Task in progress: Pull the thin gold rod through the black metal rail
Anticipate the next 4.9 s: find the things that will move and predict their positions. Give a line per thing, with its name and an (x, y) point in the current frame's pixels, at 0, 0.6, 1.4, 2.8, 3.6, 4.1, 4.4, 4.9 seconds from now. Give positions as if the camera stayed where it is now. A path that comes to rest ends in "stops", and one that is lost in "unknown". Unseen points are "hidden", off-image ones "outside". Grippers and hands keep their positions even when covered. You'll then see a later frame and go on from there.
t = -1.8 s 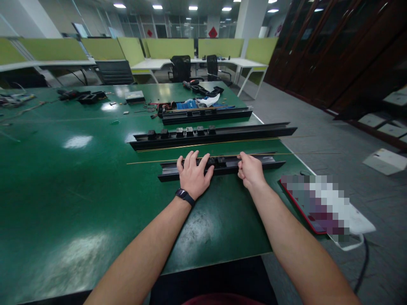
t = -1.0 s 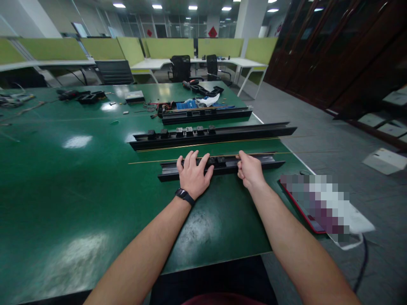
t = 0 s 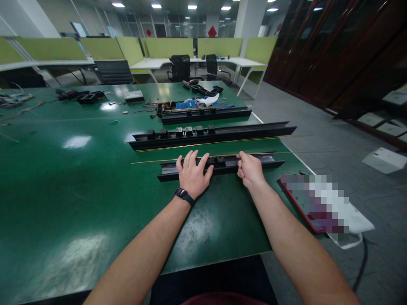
thin gold rod: (225, 156) (225, 156) (227, 155) (232, 155) (235, 156) (237, 156) stops

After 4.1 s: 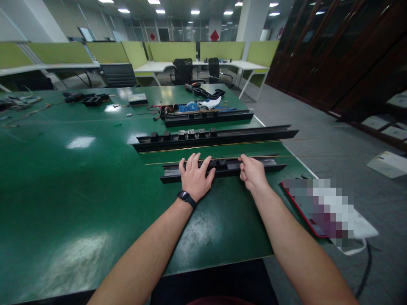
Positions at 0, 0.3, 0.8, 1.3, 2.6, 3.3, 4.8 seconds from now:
thin gold rod: (239, 158) (240, 158) (242, 157) (244, 158) (248, 158) (249, 158) (253, 157)

